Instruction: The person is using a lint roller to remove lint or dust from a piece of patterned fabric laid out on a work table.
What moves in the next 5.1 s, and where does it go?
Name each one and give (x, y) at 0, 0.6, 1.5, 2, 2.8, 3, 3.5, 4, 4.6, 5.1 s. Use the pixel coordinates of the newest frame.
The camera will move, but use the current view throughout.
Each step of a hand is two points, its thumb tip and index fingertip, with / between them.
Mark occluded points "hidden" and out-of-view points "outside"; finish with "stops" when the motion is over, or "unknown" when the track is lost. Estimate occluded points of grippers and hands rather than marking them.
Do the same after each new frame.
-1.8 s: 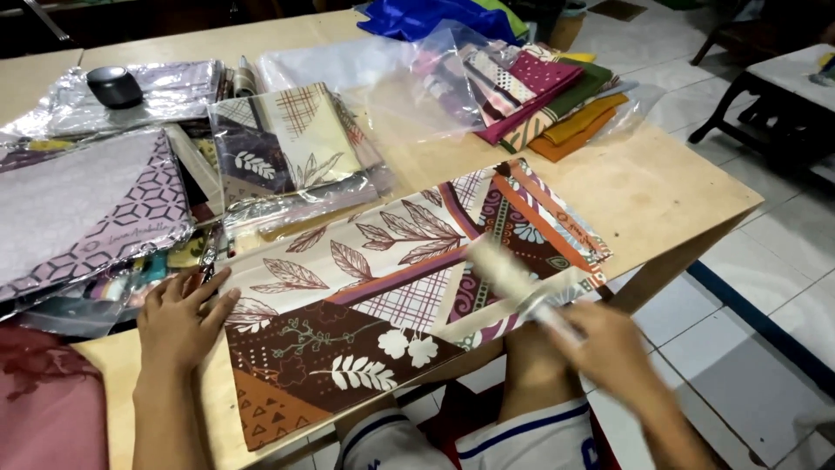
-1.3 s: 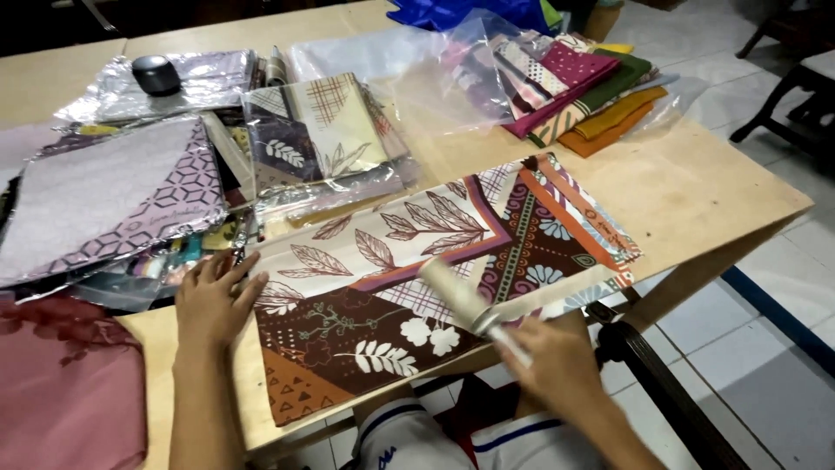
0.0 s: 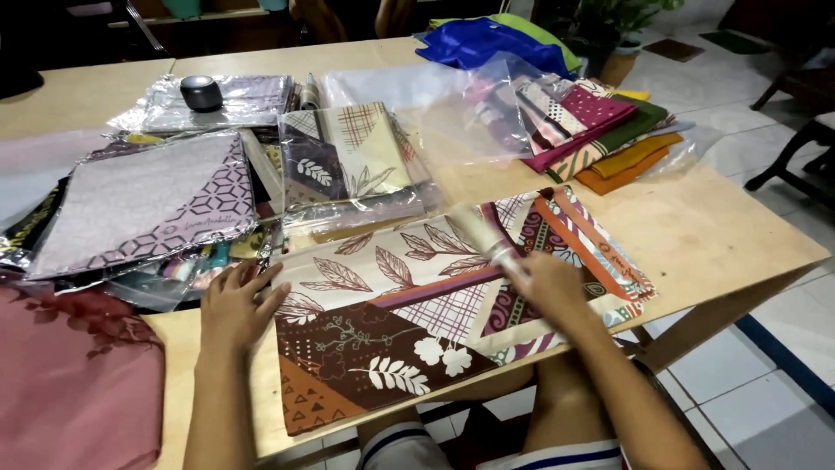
lint roller with white handle: (491, 243) (558, 225) (287, 300) (337, 291) (398, 346) (423, 328) (454, 303) (454, 316) (434, 256) (324, 385)
left hand: (285, 289)/(281, 268) (287, 291)/(281, 270) (253, 281)/(262, 268) (257, 287)/(273, 274) (287, 295)/(273, 268) (287, 298)/(273, 270) (289, 297)/(274, 270) (288, 296)/(274, 269) (290, 293)/(275, 268) (295, 294)/(280, 267)
right hand: (506, 275)/(513, 276) (552, 255)/(571, 264) (310, 343)/(325, 337) (389, 296)/(384, 289) (456, 337)/(449, 332) (483, 328)/(473, 320) (510, 303)/(499, 298) (501, 305)/(489, 299) (478, 253)/(471, 247) (359, 438)/(372, 436)

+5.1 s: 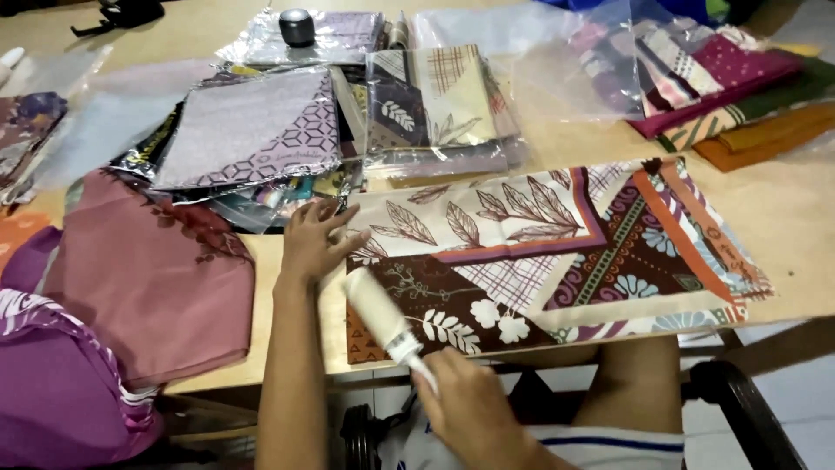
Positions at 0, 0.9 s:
lint roller with white handle: (388, 322) (418, 254)
right hand: (414, 377)/(425, 377) (442, 300)/(451, 300)

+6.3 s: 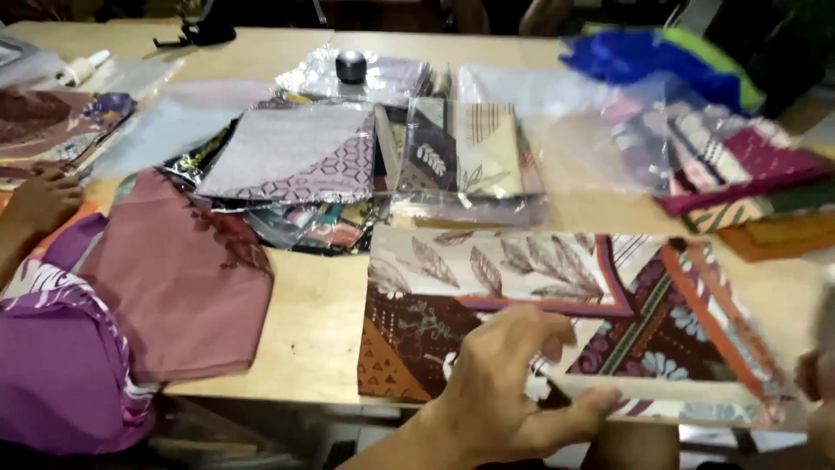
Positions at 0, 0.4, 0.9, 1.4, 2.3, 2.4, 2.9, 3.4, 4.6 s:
lint roller with white handle: (825, 385) (574, 360) (426, 241) (452, 411) (554, 253) (550, 263) (631, 284) (768, 469) (723, 390)
left hand: (478, 364)/(468, 332) (499, 334)/(505, 288) (370, 266)/(369, 250) (377, 260)/(380, 237) (386, 276)/(389, 257) stops
right hand: (732, 425)/(701, 403) (614, 395)/(598, 371) (465, 257)/(458, 242) (509, 392)/(493, 378) (591, 280)/(586, 264) (587, 287)/(580, 273) (682, 304)/(669, 286) (820, 449)/(788, 435) (770, 451)/(772, 437)

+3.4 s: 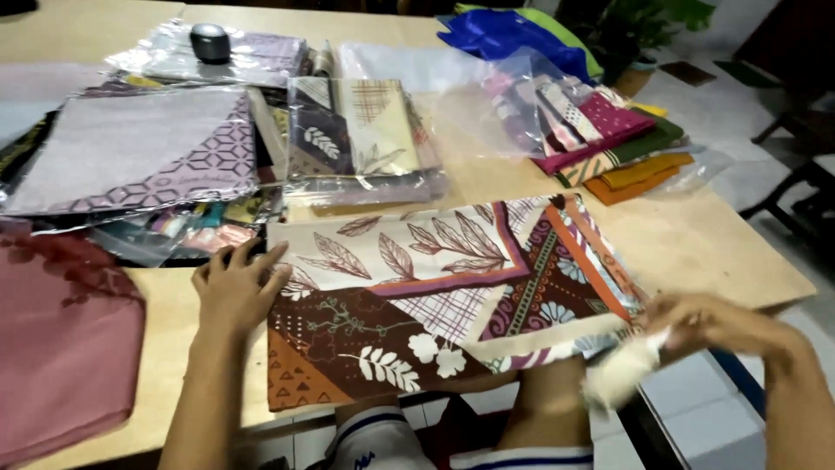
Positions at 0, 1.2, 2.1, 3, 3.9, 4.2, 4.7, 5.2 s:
lint roller with white handle: (631, 364) (596, 310) (619, 261) (570, 217) (542, 220) (550, 234) (574, 259) (586, 283)
right hand: (662, 339)/(641, 334) (631, 350)/(631, 339) (626, 308)/(633, 307) (583, 248)/(579, 253) (555, 257)/(554, 271) (570, 275)/(574, 276) (593, 302)/(598, 298) (617, 332)/(621, 325)

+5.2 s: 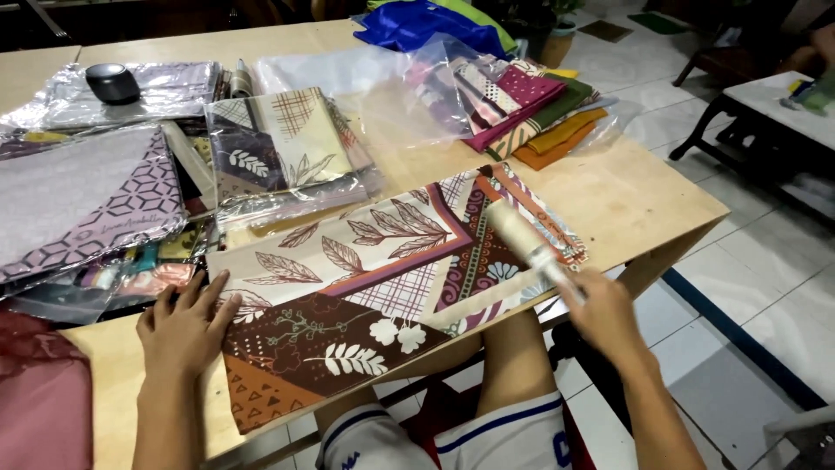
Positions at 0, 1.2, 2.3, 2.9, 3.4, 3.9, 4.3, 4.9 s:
lint roller with white handle: (528, 245) (602, 243) (340, 356) (408, 279) (480, 294) (512, 258) (559, 257) (559, 232)
left hand: (238, 296)/(226, 273) (265, 335)/(249, 292) (227, 321)/(224, 300) (237, 324)/(224, 302) (238, 323)/(226, 301) (237, 321)/(228, 298) stops
right hand: (563, 284)/(567, 277) (613, 279)/(613, 271) (388, 321)/(382, 327) (454, 283)/(442, 279) (513, 274)/(499, 270) (549, 257)/(538, 250) (598, 251)/(582, 243) (594, 254)/(593, 249)

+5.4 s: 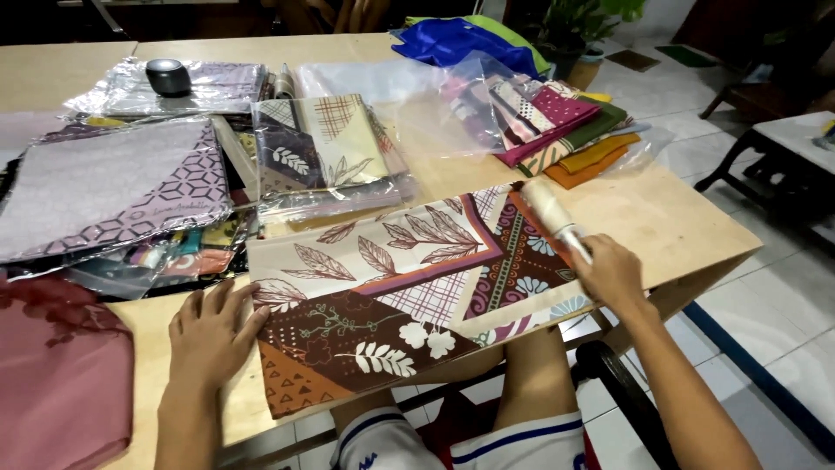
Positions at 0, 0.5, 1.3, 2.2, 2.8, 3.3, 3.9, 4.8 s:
lint roller with white handle: (555, 218) (480, 227) (505, 208) (343, 262) (271, 257) (320, 370) (340, 256) (549, 195)
left hand: (263, 308)/(256, 285) (267, 311)/(259, 289) (270, 310)/(259, 289) (268, 312)/(248, 280) (204, 290)/(209, 270) (204, 288)/(213, 268) (268, 313)/(256, 291) (269, 311)/(256, 289)
right hand: (573, 254)/(576, 245) (502, 254)/(508, 254) (509, 241)/(516, 222) (354, 297)/(369, 301) (311, 296)/(312, 289) (364, 342)/(363, 342) (363, 295)/(366, 285) (558, 225)/(563, 218)

